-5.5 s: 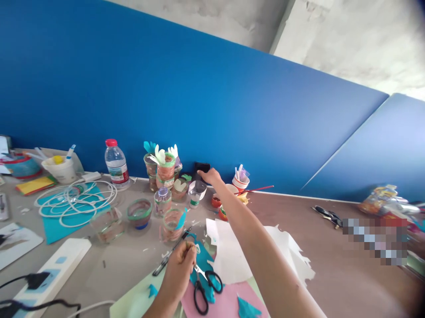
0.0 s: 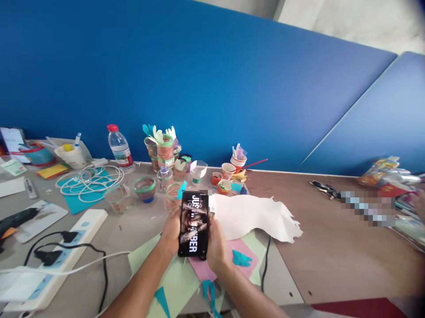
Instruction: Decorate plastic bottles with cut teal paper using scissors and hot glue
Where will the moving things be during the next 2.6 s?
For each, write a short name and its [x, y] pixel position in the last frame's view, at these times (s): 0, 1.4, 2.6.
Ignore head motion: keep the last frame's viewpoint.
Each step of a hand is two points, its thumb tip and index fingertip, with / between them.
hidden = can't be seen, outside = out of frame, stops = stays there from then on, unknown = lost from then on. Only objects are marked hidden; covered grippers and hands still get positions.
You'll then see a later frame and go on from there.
right hand: [212, 215]/[201, 213] [197, 241]/[200, 204] [195, 232]/[197, 210]

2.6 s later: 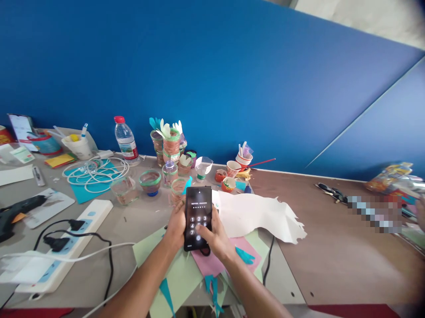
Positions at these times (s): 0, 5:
black smartphone: [198, 218] [119, 218]
right hand: [199, 227]/[201, 205] [119, 201]/[117, 210]

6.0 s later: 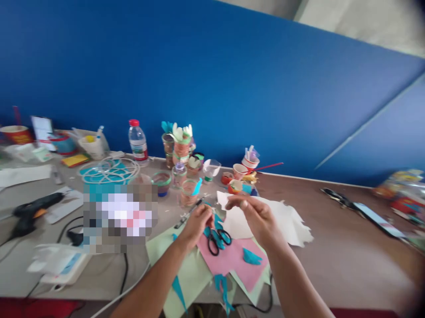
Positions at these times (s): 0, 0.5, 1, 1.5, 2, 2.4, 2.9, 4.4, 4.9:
black-handled scissors: [216, 236] [214, 238] [214, 239] [231, 230] [218, 227] [227, 227] [220, 231] stops
small pale paper cutout: hidden [207, 203] [208, 205] [209, 205] [214, 210] [212, 209] [212, 207] [214, 209] [216, 208]
left hand: [204, 204]/[207, 199] [211, 204]/[209, 210] [211, 204]/[209, 210] [211, 204]/[209, 208] [216, 208]/[215, 212] [213, 206]/[212, 213] [211, 206]/[210, 214] [213, 206]/[212, 213] [219, 210]/[214, 215]
right hand: [239, 203]/[226, 203] [220, 241]/[220, 238] [216, 240]/[219, 236] [234, 234]/[227, 221] [218, 233]/[213, 216] [221, 226]/[218, 216] [218, 237]/[216, 230] [214, 233]/[212, 229] [214, 232]/[211, 228]

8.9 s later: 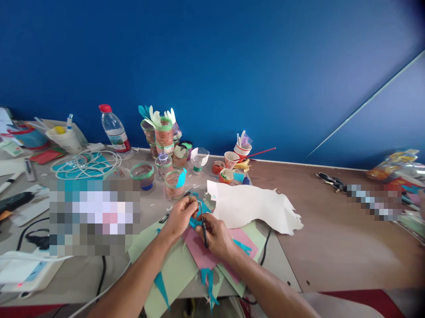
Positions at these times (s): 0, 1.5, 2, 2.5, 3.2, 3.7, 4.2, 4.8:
right hand: [197, 227]/[197, 224] [196, 229]/[197, 227] [197, 230]/[198, 230] [199, 228]/[202, 229] [200, 230]/[204, 230] [198, 229]/[202, 231] stops

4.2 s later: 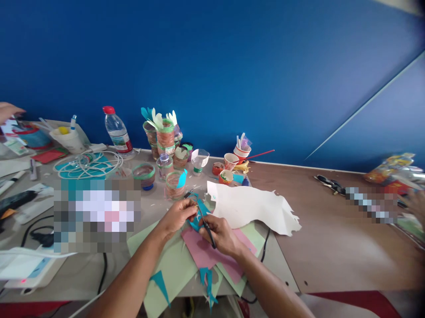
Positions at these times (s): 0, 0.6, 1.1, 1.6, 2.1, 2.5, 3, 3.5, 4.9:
black-handled scissors: [208, 228] [206, 227] [205, 225] [205, 225] [210, 221] [209, 218] [216, 239] [206, 240] [212, 238]
small pale paper cutout: [198, 208] [196, 205] [199, 205] [198, 204] [196, 203] [191, 199] [189, 201] [190, 201] [210, 198]
left hand: [200, 208]/[195, 212] [198, 204]/[194, 209] [199, 204]/[196, 211] [198, 204]/[196, 211] [198, 204]/[195, 209] [193, 199]/[191, 205] [192, 198]/[190, 207] [193, 198]/[191, 207] [177, 190]/[159, 181]
right hand: [199, 229]/[202, 232] [199, 229]/[200, 230] [198, 227]/[197, 226] [197, 227]/[199, 229] [204, 219]/[202, 216] [211, 229]/[208, 215] [224, 246]/[218, 235] [212, 240]/[212, 238] [213, 199]/[212, 199]

